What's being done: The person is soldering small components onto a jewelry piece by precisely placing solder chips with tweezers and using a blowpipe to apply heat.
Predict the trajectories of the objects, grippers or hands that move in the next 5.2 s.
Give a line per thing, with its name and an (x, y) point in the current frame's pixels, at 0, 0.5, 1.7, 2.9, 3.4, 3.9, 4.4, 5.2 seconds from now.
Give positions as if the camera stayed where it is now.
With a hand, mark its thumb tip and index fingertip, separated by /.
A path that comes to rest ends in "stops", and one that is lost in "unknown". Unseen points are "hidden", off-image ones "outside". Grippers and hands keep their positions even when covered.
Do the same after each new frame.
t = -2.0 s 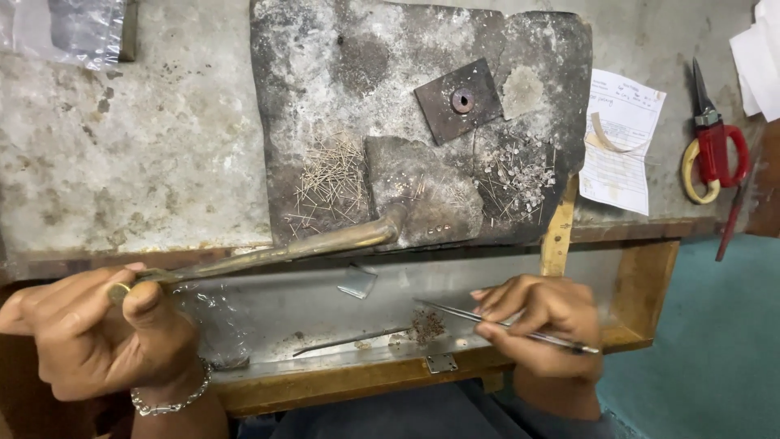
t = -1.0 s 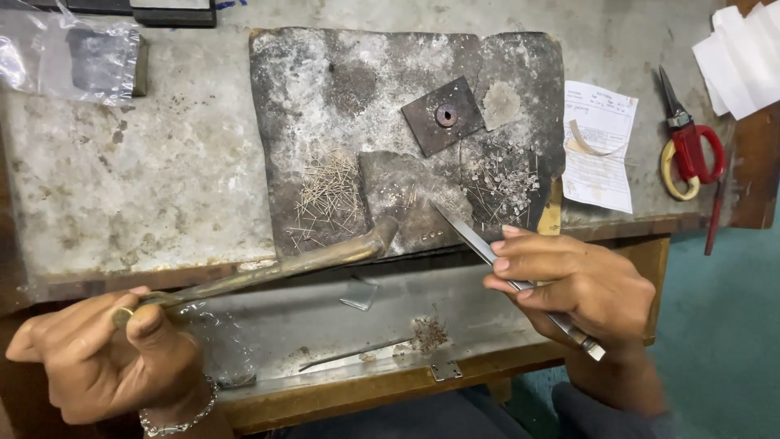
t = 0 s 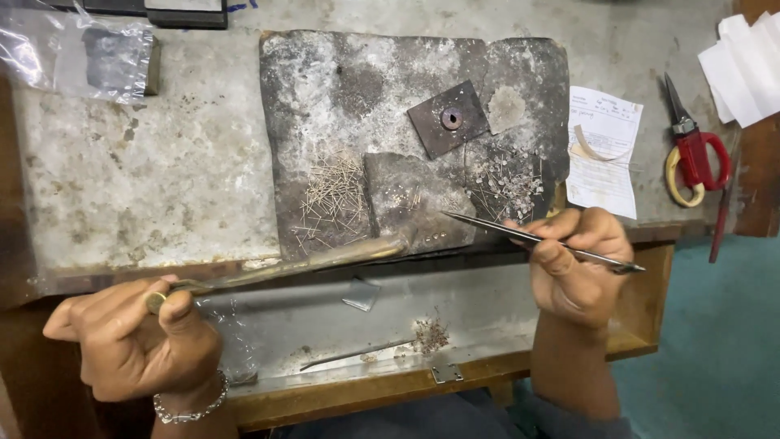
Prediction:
brass blowpipe torch: (280, 272) (299, 276) (287, 277) (299, 278) (298, 278) (302, 276) (300, 280) (288, 277)
long steel tweezers: (542, 241) (521, 257) (516, 264) stops
left hand: (171, 285)/(160, 288) (185, 286)/(178, 289) (174, 290)/(168, 290) (188, 289)/(176, 291) (186, 289)/(177, 288) (189, 289)/(176, 287) (184, 287)/(174, 290) (173, 289)/(158, 291)
right hand: (543, 250)/(570, 244) (525, 265)/(547, 264) (522, 276)/(544, 272) (519, 273)/(542, 270) stops

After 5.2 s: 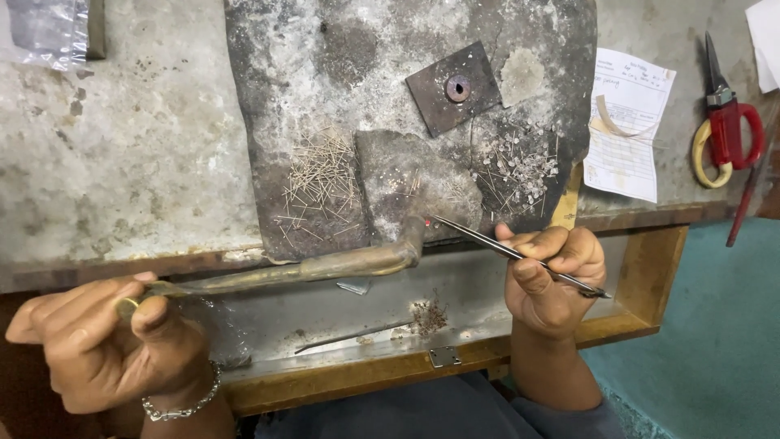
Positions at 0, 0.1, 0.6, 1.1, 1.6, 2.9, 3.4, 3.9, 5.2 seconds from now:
brass blowpipe torch: (275, 277) (263, 278) (259, 276) (254, 261) (254, 267) (227, 258) (231, 263) (275, 258) (250, 256)
long steel tweezers: (523, 257) (524, 258) (524, 258) (523, 254) (507, 361) (518, 239) (551, 242) (553, 233) (566, 209)
left hand: (142, 298)/(130, 296) (129, 306)/(122, 301) (129, 308)/(119, 296) (103, 296)/(108, 303) (114, 313)/(110, 308) (78, 310)/(94, 312) (86, 318)/(87, 310) (152, 297)/(143, 295) (118, 298)/(115, 300)
right hand: (523, 265)/(553, 264) (522, 267)/(552, 265) (523, 266)/(552, 265) (527, 262)/(554, 265) (474, 364)/(499, 367) (511, 223)/(543, 247) (521, 229)/(564, 248) (541, 235)/(575, 239) (540, 239)/(582, 215)

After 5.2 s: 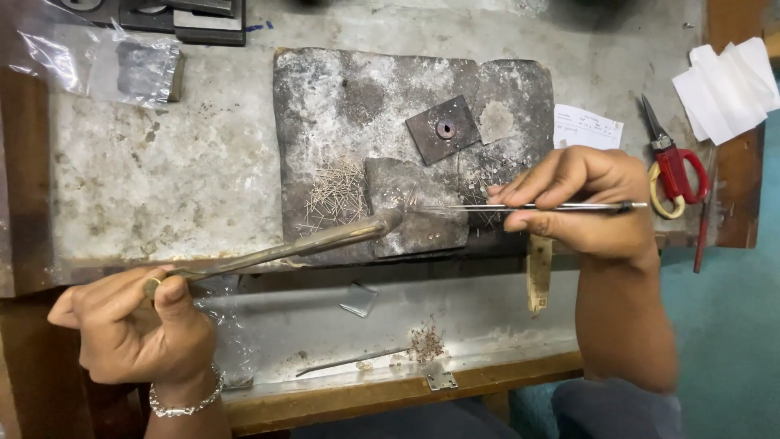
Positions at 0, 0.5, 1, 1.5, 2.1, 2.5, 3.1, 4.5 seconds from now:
brass blowpipe torch: (275, 252) (301, 251) (306, 254) (316, 261) (306, 258) (286, 266) stops
long steel tweezers: (530, 207) (533, 259) (528, 253) (519, 256) (521, 254) hidden hidden hidden
small red-handled snips: (667, 156) (667, 156) (667, 156) (667, 156) (667, 156) (667, 156) (692, 160) hidden
left hand: (171, 274)/(162, 283) (206, 268)/(192, 274) (212, 267)/(201, 267) (223, 267)/(222, 268) (212, 266)/(222, 277) (181, 273)/(181, 282) (178, 272)/(175, 284) (186, 284)/(168, 288)
right hand: (513, 233)/(542, 211) (521, 275)/(556, 267) (525, 260)/(550, 258) (519, 266)/(540, 262) (521, 260)/(545, 258) outside (693, 158)/(717, 159) (490, 285)/(489, 259)

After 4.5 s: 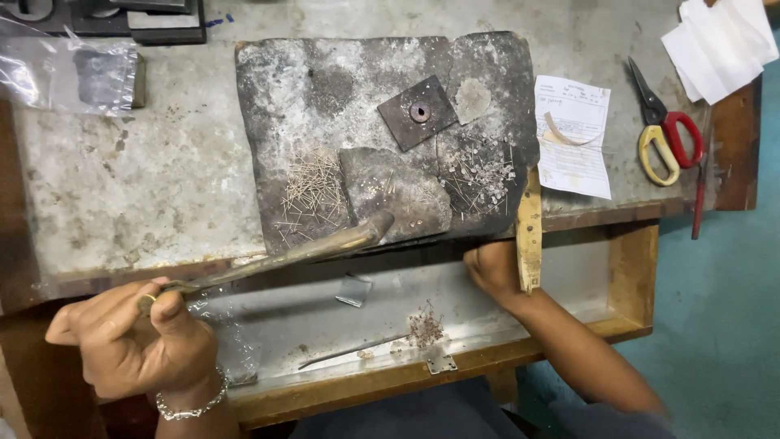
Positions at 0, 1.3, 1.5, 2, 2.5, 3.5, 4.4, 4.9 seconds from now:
brass blowpipe torch: (269, 263) (272, 260) (274, 263) (275, 263) (295, 263) (303, 265) stops
long steel tweezers: hidden (528, 184) (516, 162) (515, 177) (513, 241) (507, 242) stops
left hand: (164, 291)/(151, 296) (166, 286)/(165, 293) (170, 290)/(162, 293) (162, 283)/(180, 296) (195, 277)/(193, 283) (202, 280)/(195, 277) (197, 280)/(191, 281) (198, 281)/(188, 281)
right hand: (486, 268)/(483, 242) (490, 185)/(527, 179) (477, 167)/(510, 154) (491, 186)/(520, 170) (514, 247)/(533, 240) (506, 246)/(527, 242) stops

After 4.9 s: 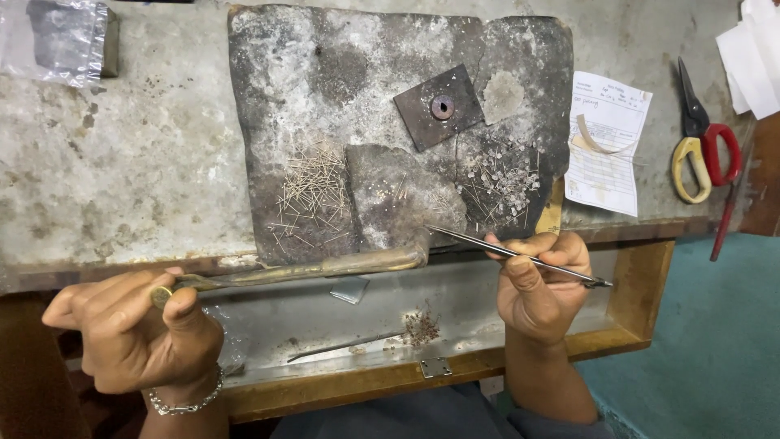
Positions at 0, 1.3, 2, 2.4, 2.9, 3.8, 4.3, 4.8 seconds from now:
brass blowpipe torch: (295, 273) (280, 276) (263, 273) (254, 272) (245, 269) (223, 260) (227, 266) (285, 269)
long steel tweezers: (520, 256) (518, 258) (506, 318) (520, 340) (502, 271) (444, 311) (533, 275) (539, 251)
left hand: (175, 291)/(165, 285) (157, 298)/(147, 290) (138, 301)/(129, 297) (112, 292)/(117, 299) (105, 300)/(106, 300) (86, 301)/(95, 308) (89, 312)/(83, 315) (174, 293)/(172, 289)
right hand: (518, 264)/(542, 260) (518, 268)/(544, 263) (484, 321)/(513, 318) (496, 350)/(525, 343) (468, 277)/(498, 287) (431, 296)/(466, 323) (494, 273)/(525, 283) (537, 253)/(564, 252)

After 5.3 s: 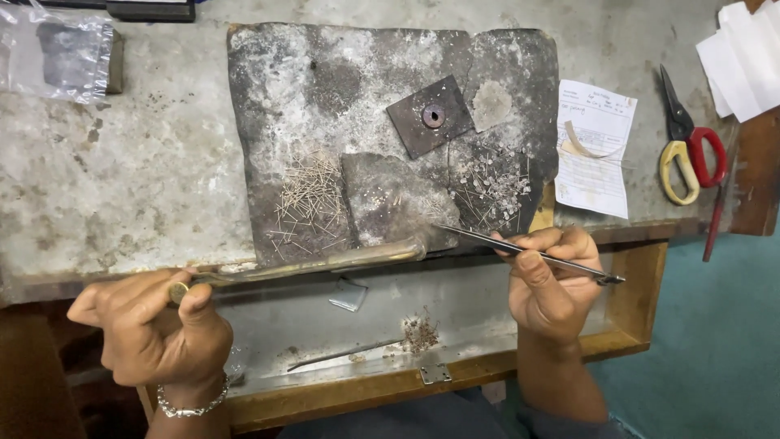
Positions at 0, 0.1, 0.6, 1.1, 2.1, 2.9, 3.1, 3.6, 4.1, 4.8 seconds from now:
brass blowpipe torch: (302, 267) (305, 267) (307, 270) (303, 274) (306, 275) (306, 274) (306, 274) (290, 273) (278, 273) (264, 262)
long steel tweezers: (529, 252) (529, 254) (528, 255) (525, 256) (527, 257) (528, 257) (528, 257) (524, 258) (522, 258) (514, 340)
left hand: (183, 274)/(191, 284) (189, 275)/(191, 281) (196, 278)/(193, 281) (195, 290)/(184, 282) (193, 283)/(188, 281) (199, 287)/(189, 283) (197, 285)/(191, 282) (179, 289)/(171, 284) (171, 296)/(160, 291) (148, 305)/(139, 305)
right hand: (528, 257)/(551, 253) (529, 257)/(553, 253) (527, 259)/(549, 255) (525, 259)/(547, 255) (525, 262)/(548, 255) (526, 263)/(547, 256) (526, 263)/(547, 256) (527, 263)/(548, 255) (524, 263)/(546, 258) (495, 346)/(522, 343)

